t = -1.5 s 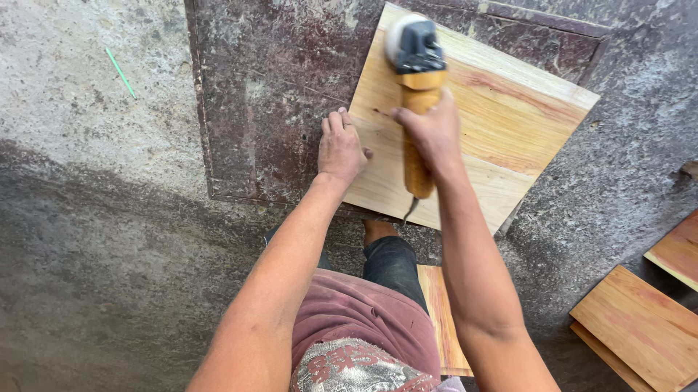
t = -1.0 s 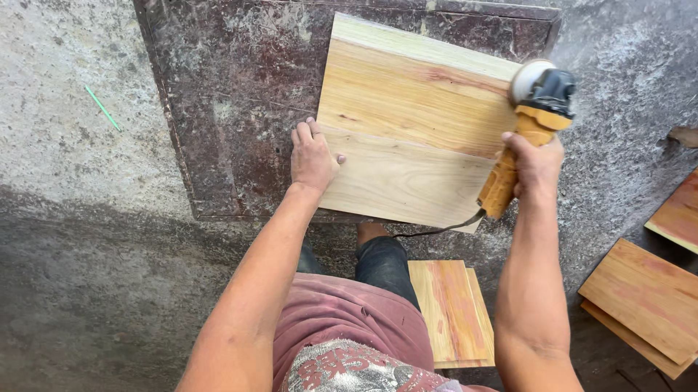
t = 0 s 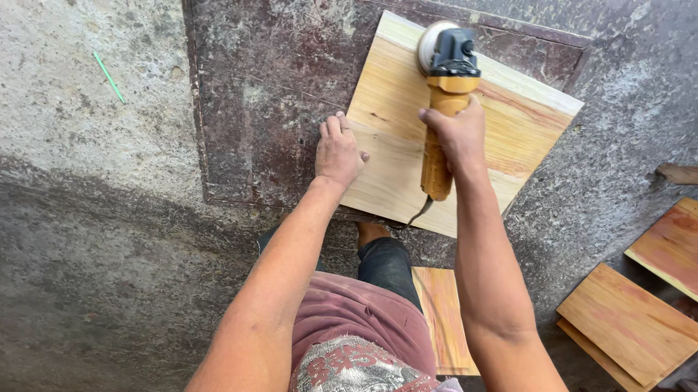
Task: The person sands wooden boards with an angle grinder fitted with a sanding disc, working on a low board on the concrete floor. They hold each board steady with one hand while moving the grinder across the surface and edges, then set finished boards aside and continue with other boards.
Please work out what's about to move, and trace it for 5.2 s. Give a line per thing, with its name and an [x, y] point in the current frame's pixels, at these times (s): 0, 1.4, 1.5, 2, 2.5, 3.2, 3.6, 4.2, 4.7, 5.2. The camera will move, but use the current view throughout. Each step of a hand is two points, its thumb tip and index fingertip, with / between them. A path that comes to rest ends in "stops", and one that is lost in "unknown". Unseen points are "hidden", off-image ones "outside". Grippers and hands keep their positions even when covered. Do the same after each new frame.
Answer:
yellow and black angle grinder: [447, 105] [536, 156] [517, 156] [519, 168] [390, 117] [407, 130] [411, 133] [407, 89] [502, 136] [517, 168]
right hand: [423, 110]/[444, 97] [518, 145]/[527, 142] [500, 148]/[512, 144] [500, 158]/[517, 153] [374, 129]/[399, 114] [387, 140]/[410, 123] [384, 139]/[409, 123] [386, 99]/[406, 81] [479, 137]/[495, 127] [497, 161]/[506, 158]

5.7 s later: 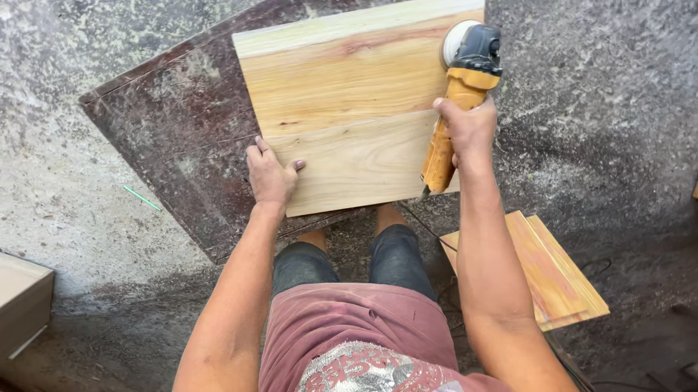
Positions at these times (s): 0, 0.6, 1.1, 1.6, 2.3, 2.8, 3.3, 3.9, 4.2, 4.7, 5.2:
yellow and black angle grinder: [464, 100] [447, 126] [413, 147] [428, 161] [363, 198] [371, 186] [434, 164] [386, 162] [465, 142] [308, 141] [299, 149]
left hand: [305, 158]/[253, 134] [304, 158]/[252, 132] [304, 157]/[252, 131] [303, 157]/[252, 130] [299, 206]/[284, 199] [293, 207]/[288, 207] [295, 207]/[290, 206] [298, 210]/[293, 210] [301, 209]/[291, 205] [294, 163]/[274, 163] [295, 163]/[273, 162]
right hand: [435, 104]/[449, 90] [423, 127]/[441, 112] [396, 151]/[418, 135] [410, 164]/[428, 150] [345, 211]/[363, 190] [356, 206]/[370, 182] [413, 172]/[426, 155] [366, 175]/[381, 152] [439, 146]/[454, 134] [297, 164]/[315, 132] [293, 172]/[312, 143]

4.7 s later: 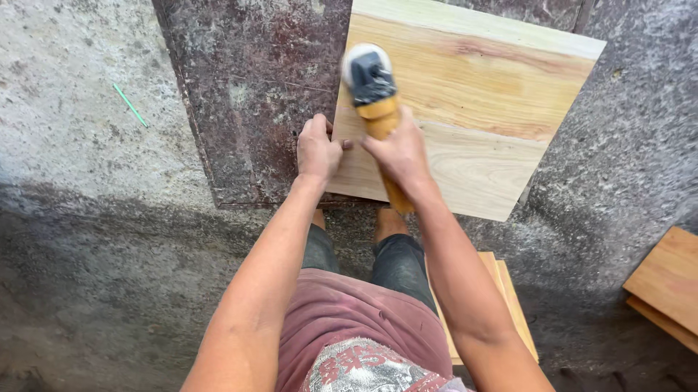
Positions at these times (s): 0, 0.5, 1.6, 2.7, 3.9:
yellow and black angle grinder: [381, 120] [367, 124] [520, 96] [482, 275] [522, 288]
left hand: [350, 135]/[331, 128] [351, 136]/[330, 126] [352, 138]/[330, 129] [378, 213]/[396, 169] [378, 201]/[347, 202]
right hand: [362, 138]/[389, 113] [353, 145]/[381, 123] [491, 102]/[512, 84] [464, 270]/[484, 265] [498, 288]/[518, 280]

